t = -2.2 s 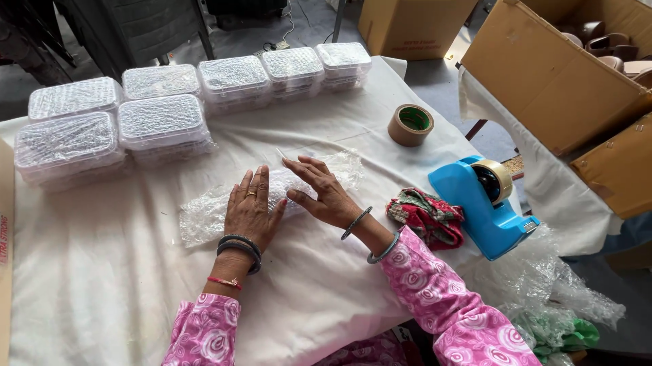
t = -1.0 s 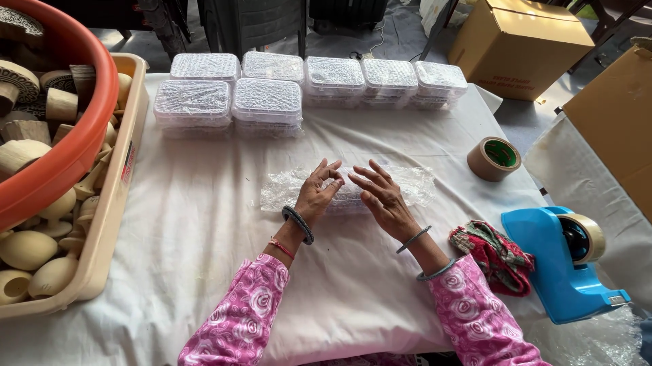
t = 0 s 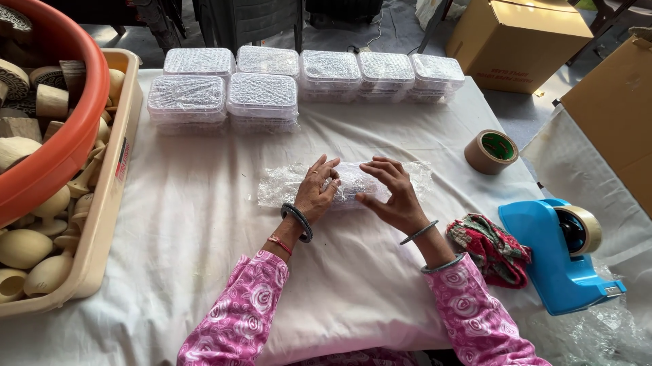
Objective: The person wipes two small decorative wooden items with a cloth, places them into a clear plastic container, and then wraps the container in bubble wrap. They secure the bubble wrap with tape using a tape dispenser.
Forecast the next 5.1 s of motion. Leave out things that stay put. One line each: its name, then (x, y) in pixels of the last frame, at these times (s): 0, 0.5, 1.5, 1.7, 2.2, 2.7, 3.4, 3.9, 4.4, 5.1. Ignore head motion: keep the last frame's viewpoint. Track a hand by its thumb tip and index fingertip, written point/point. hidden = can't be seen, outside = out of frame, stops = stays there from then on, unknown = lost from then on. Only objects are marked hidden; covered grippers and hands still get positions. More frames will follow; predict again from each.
left hand: (339, 181)/(338, 183) (339, 181)/(339, 181) (336, 186)/(336, 161) (331, 187)/(333, 157) (332, 187)/(334, 150) (333, 190)/(345, 179) (336, 189)/(345, 183) (295, 162)/(286, 142) (294, 177)/(282, 167) (282, 172)/(290, 163)
right hand: (356, 199)/(359, 169) (351, 192)/(351, 179) (360, 179)/(361, 175) (365, 175)/(365, 171) (348, 171)/(354, 166) (347, 166)/(353, 161) (361, 162)/(360, 145) (346, 178)/(344, 164) (333, 196)/(326, 178) (309, 186)/(303, 174)

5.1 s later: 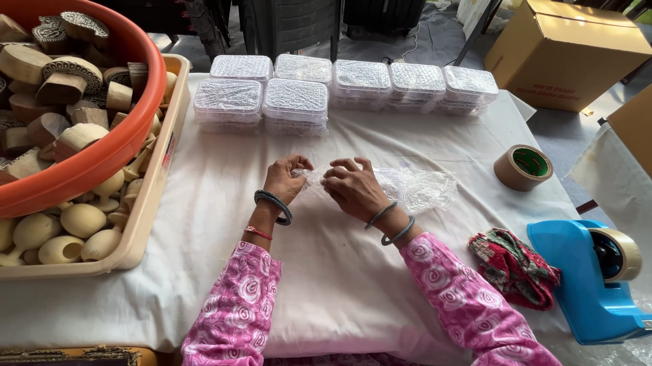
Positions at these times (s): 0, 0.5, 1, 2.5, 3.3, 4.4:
clear plastic container: (365, 188) (368, 188) (378, 191) (383, 190) (388, 194) (346, 191)
bubble wrap sheet: (373, 188) (378, 187) (390, 191) (399, 196) (393, 194) (355, 193)
left hand: (303, 175)/(311, 168) (313, 164)/(319, 151) (334, 158)/(336, 144) (384, 204)/(361, 155) (377, 200)/(374, 165) (358, 202)/(337, 163)
right hand: (326, 191)/(322, 179) (332, 206)/(332, 184) (351, 213)/(347, 188) (376, 179)/(385, 163) (396, 221)/(414, 171) (346, 180)/(355, 180)

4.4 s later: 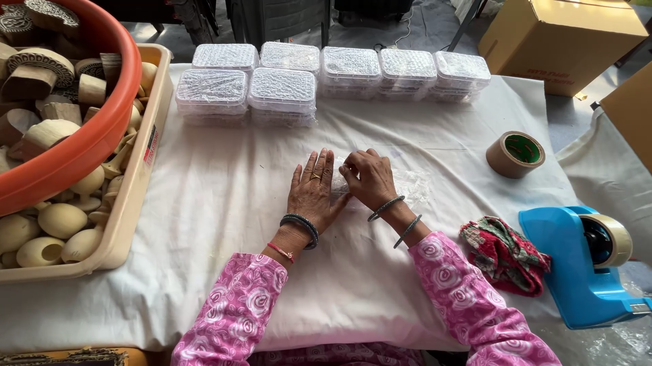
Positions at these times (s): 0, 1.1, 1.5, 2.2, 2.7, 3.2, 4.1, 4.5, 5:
bubble wrap sheet: (348, 183) (365, 188) (354, 187) (355, 185) (357, 185) (353, 181) (343, 179) stops
left hand: (351, 192)/(329, 152) (341, 188)/(345, 162) (344, 188)/(347, 163) (345, 188)/(347, 163) (345, 188)/(347, 161) (344, 189)/(363, 165) (340, 194)/(338, 179) (341, 186)/(340, 161) (344, 190)/(345, 161)
right hand: (339, 170)/(348, 170) (403, 178)/(411, 163) (376, 205)/(377, 195) (378, 192)/(383, 161) (382, 194)/(397, 175) (388, 176)/(390, 156) (367, 158)/(360, 151) (353, 180)/(345, 170) (350, 168)/(346, 152)

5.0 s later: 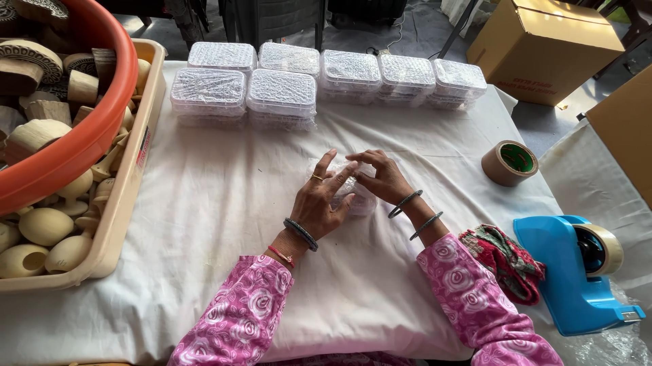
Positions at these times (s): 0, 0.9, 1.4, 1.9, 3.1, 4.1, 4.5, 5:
left hand: (349, 197)/(350, 168) (340, 191)/(336, 175) (336, 190)/(336, 165) (336, 188)/(335, 166) (332, 185)/(332, 177) (333, 197)/(328, 178) stops
right hand: (353, 175)/(349, 159) (362, 167)/(356, 144) (355, 187)/(348, 163) (360, 179)/(352, 168) (340, 192)/(337, 171) (642, 300)/(633, 294) (624, 296)/(613, 292) (628, 301)/(619, 305)

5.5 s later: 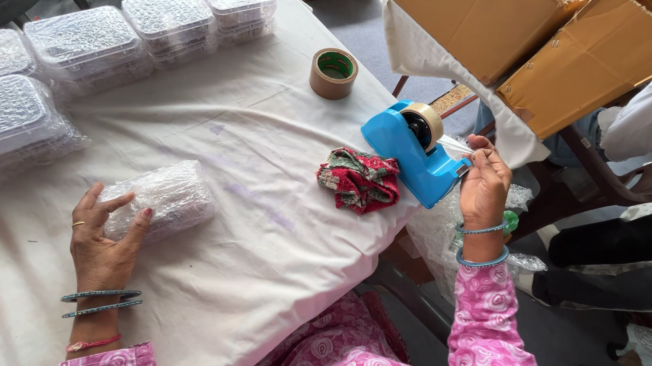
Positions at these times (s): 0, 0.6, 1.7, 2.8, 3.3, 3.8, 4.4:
clear plastic container: (159, 202) (158, 202) (160, 203) (161, 202) (164, 199) (169, 193) (170, 186)
bubble wrap sheet: (159, 202) (158, 202) (160, 203) (161, 202) (164, 199) (169, 193) (170, 186)
strip of clear tape: (455, 144) (458, 151) (467, 182) hidden hidden hidden hidden
left hand: (152, 213)/(133, 196) (152, 214)/(133, 196) (150, 214)/(131, 197) (161, 197)/(137, 180) (162, 196)/(137, 179) (160, 196)/(133, 177) (140, 181)/(111, 179)
right hand: (477, 152)/(472, 146) (493, 169)/(488, 160) (469, 186)/(466, 187) (132, 183)/(150, 181) (134, 186)/(160, 177) (157, 184)/(176, 141) (183, 165)/(197, 136)

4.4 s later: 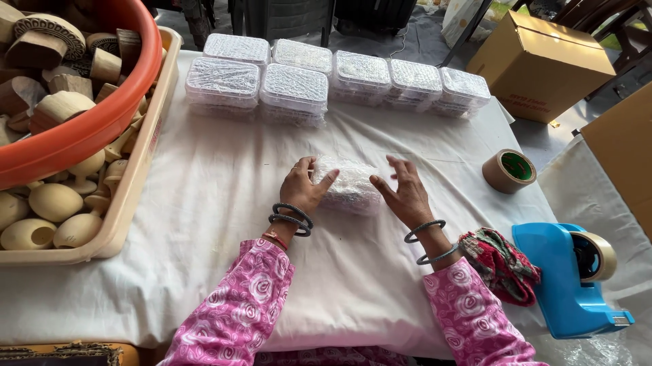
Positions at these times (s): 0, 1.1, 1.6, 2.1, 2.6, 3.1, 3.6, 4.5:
clear plastic container: (347, 186) (359, 167) (361, 179) (359, 183) (366, 189) (377, 154) (360, 113) (360, 109)
bubble wrap sheet: (347, 186) (359, 167) (361, 179) (359, 183) (366, 189) (377, 154) (360, 113) (360, 109)
left hand: (337, 172)/(315, 160) (341, 184)/(327, 149) (339, 177)/(330, 161) (337, 193)/(329, 155) (343, 188)/(339, 148) (327, 165)/(320, 155) (330, 174)/(332, 172) (334, 179)/(334, 177)
right hand: (370, 178)/(385, 165) (375, 184)/(385, 156) (398, 188)/(398, 168) (378, 198)/(392, 160) (388, 197)/(396, 173) (404, 157)/(396, 155) (382, 110)/(378, 118) (350, 124)/(346, 111)

